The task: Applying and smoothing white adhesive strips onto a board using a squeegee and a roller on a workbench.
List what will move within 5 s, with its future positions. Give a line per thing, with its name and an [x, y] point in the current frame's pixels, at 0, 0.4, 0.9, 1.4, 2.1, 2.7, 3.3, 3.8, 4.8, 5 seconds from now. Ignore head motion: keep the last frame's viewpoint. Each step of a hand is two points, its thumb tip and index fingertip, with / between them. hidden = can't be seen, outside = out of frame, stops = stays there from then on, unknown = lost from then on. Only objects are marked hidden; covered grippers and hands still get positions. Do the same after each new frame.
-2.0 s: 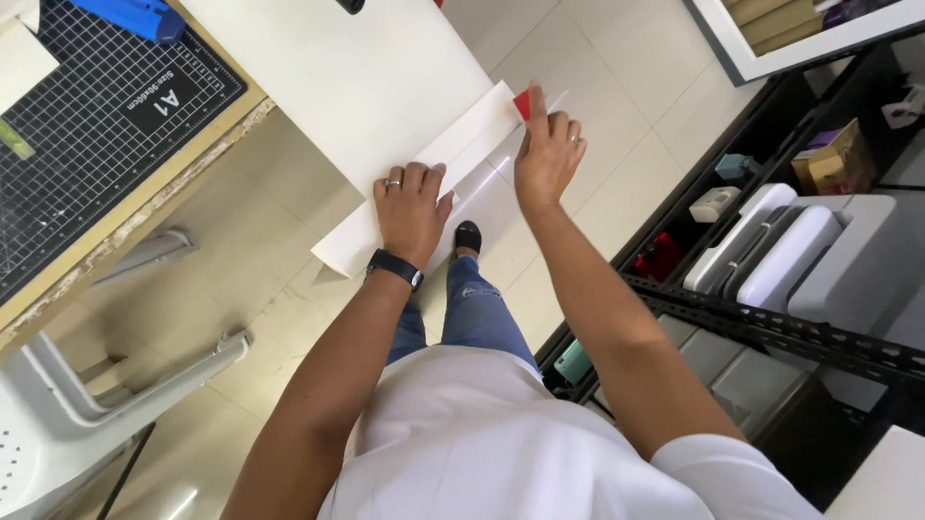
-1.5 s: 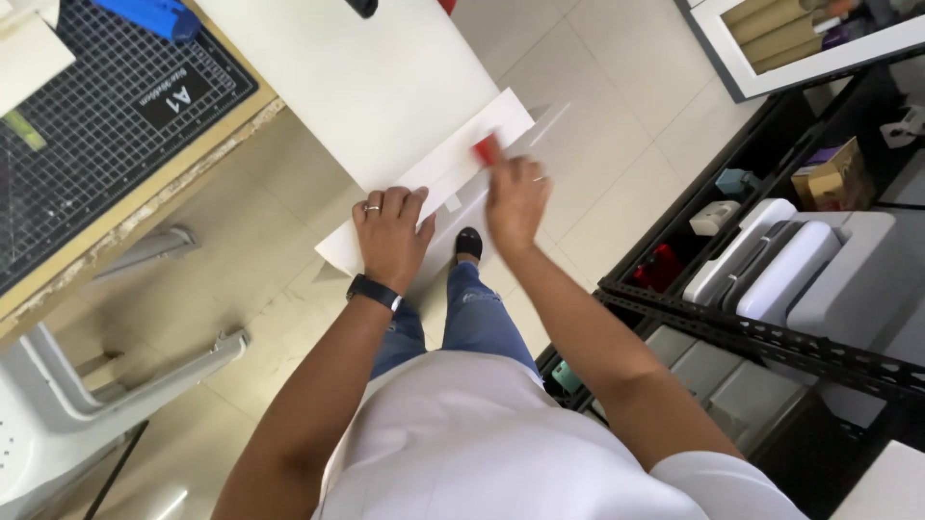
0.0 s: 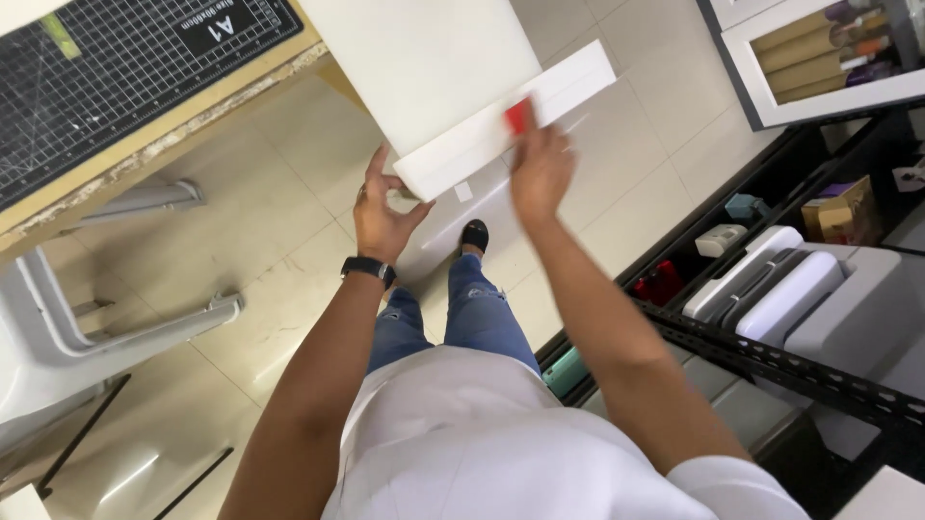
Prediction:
red squeegee: [517, 118] [496, 134] [428, 184] [581, 78] [548, 45] [410, 49] stops
cardboard box piece with white paper covering: [499, 127] [504, 119] [508, 121] [505, 121] [481, 141] [495, 123] [485, 140] [508, 152] [487, 142] [487, 138]
left hand: [429, 204]/[378, 147] [430, 204]/[381, 147] [435, 201]/[374, 141] [430, 205]/[370, 138] [416, 214]/[353, 150] [428, 198]/[366, 135] [479, 171]/[485, 147] [493, 188]/[501, 160] [472, 168]/[442, 158] [485, 154]/[456, 138]
right hand: [525, 140]/[527, 107] [504, 155]/[501, 120] [442, 202]/[430, 170] [601, 106]/[599, 52] [566, 62]/[576, 14] [560, 166]/[549, 163] [517, 118]/[515, 127] [587, 124]/[577, 115] [492, 161]/[453, 142] [483, 150]/[443, 141]

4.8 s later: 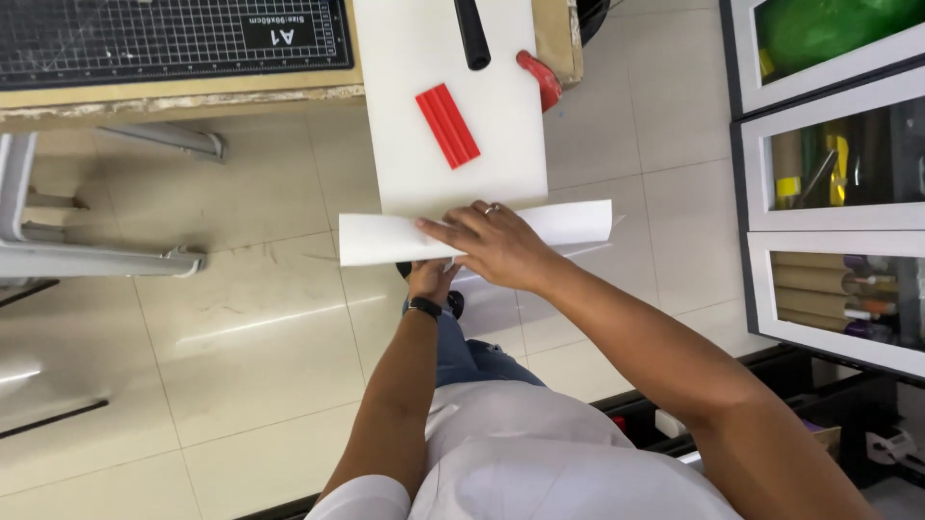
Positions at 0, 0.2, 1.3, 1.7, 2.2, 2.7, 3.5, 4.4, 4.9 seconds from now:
cardboard box piece with white paper covering: [470, 234] [471, 231] [481, 226] [485, 216] stops
left hand: [453, 249]/[433, 227] [467, 243]/[451, 217] [519, 193]/[493, 204] [524, 201]/[476, 205] [518, 200]/[471, 209] [519, 197]/[467, 204] [521, 196]/[471, 199] [519, 201]/[475, 202] [518, 203]/[474, 204]
right hand: [457, 255]/[422, 222] [457, 240]/[419, 216] outside outside outside outside outside outside unknown

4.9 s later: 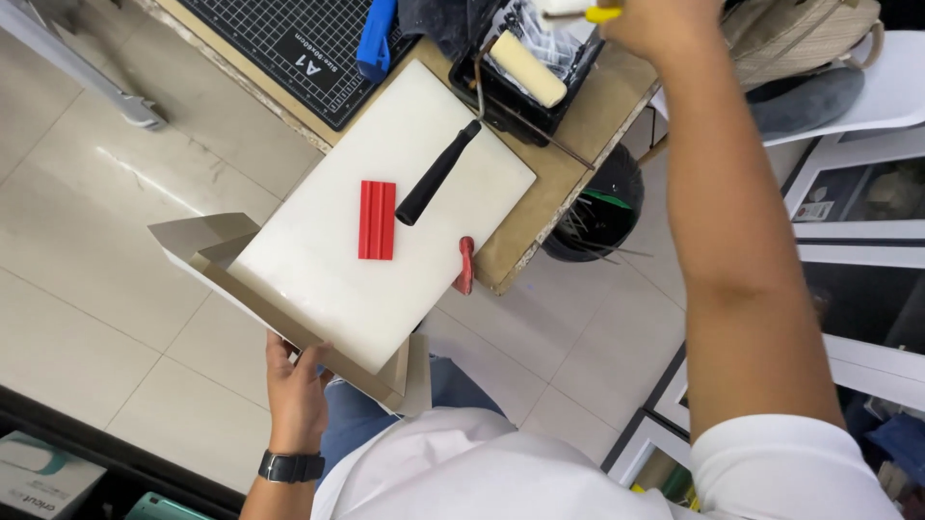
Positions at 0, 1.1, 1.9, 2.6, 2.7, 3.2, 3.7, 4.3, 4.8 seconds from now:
cardboard box piece with white paper covering: [286, 326] [288, 330] [290, 329] [289, 331] [290, 333] [289, 329] [288, 332] [284, 342] [281, 346]
yellow-handled roller: hidden [564, 29] [595, 33] [595, 34] [594, 20] [591, 29] [565, 25] [571, 73] [407, 372]
left hand: [322, 348]/[297, 313] [324, 348]/[299, 314] [325, 347]/[298, 309] [324, 349]/[298, 313] [324, 348]/[299, 313] [324, 348]/[296, 311] [322, 350]/[295, 315] [308, 354]/[290, 352] [285, 346]/[282, 337]

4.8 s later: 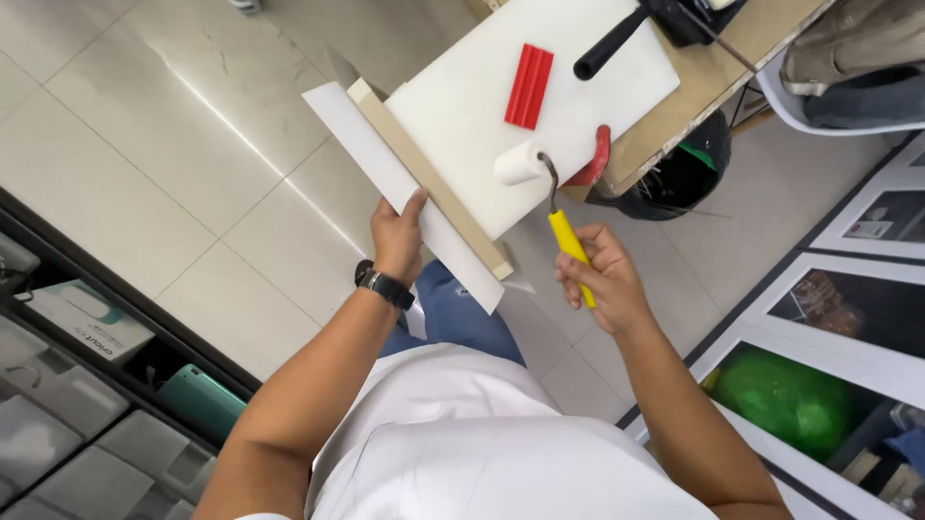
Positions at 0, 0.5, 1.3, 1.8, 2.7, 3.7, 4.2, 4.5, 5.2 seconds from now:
cardboard box piece with white paper covering: [415, 192] [410, 191] [405, 193] stops
yellow-handled roller: [556, 218] [543, 287] [527, 298] [535, 310] [540, 312] [501, 275] [470, 238] [412, 170] [414, 180]
left hand: [423, 190]/[414, 186] [417, 192]/[412, 193] [415, 194]/[411, 195] [416, 193]/[411, 194] [414, 196]/[411, 195] [407, 197]/[410, 196] stops
right hand: [565, 259]/[574, 236] [554, 312]/[553, 288] [541, 326]/[539, 300] [545, 335]/[541, 310] [552, 337]/[549, 313] [510, 302]/[505, 275] [477, 265]/[472, 238] [430, 208]/[425, 179] [425, 214]/[419, 182]

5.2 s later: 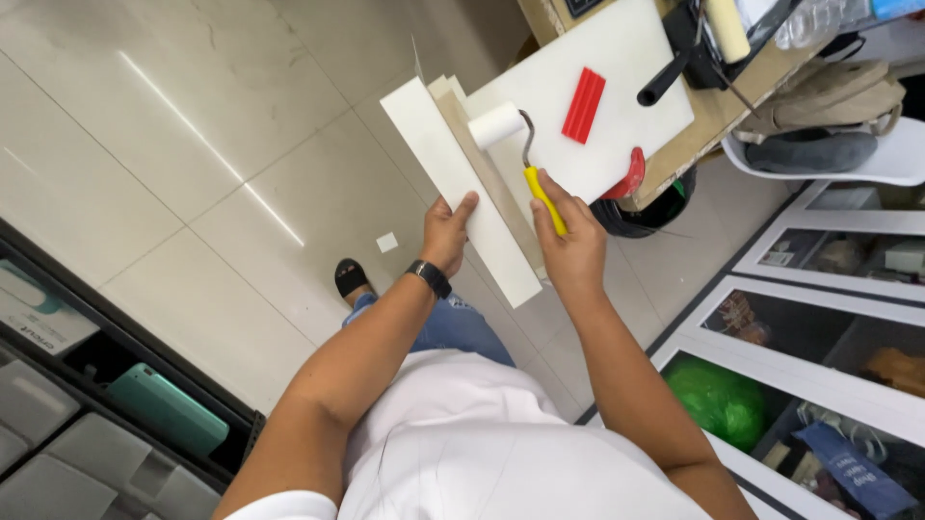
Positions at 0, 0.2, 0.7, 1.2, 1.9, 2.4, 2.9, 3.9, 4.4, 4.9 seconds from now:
yellow-handled roller: [530, 172] [521, 195] [507, 167] [476, 115] [500, 106] [491, 126] [474, 156] [497, 191] [538, 255] [565, 299]
right hand: [534, 205]/[536, 174] [528, 222]/[528, 194] [513, 194]/[512, 167] [487, 146]/[487, 117] [504, 139]/[507, 108] [507, 164]/[501, 125] [486, 187]/[478, 148] [510, 225]/[504, 188] [547, 284]/[540, 251] [577, 325]/[569, 295]

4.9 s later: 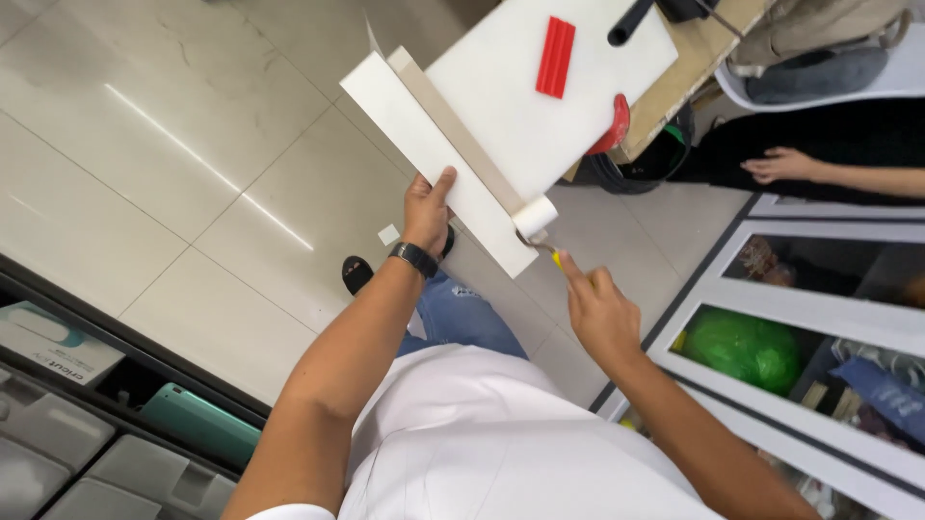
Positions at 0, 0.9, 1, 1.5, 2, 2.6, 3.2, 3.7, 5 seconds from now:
red squeegee: [555, 58] [555, 58] [555, 58] [555, 58] [557, 47] [559, 135] [434, 183] [423, 177] [452, 175]
cardboard box piece with white paper covering: [447, 159] [451, 152] [451, 148] [468, 141] [463, 105] [466, 81] [487, 133] [497, 127] [489, 110]
yellow-handled roller: [556, 257] [692, 151] [732, 69] outside outside hidden hidden hidden hidden
left hand: [449, 166]/[450, 162] [455, 158]/[451, 152] [459, 159]/[451, 151] [483, 141]/[464, 139] [496, 130]/[484, 140] [484, 116]/[515, 102] [488, 130]/[492, 115] [490, 145]/[508, 127] [431, 106]/[488, 97]
right hand: [572, 281]/[560, 252] [685, 190]/[706, 152] [715, 113]/[743, 75] outside [564, 17]/[594, 4] [591, 75]/[598, 72] [469, 132]/[446, 141] [460, 129]/[442, 137] [502, 131]/[453, 143]

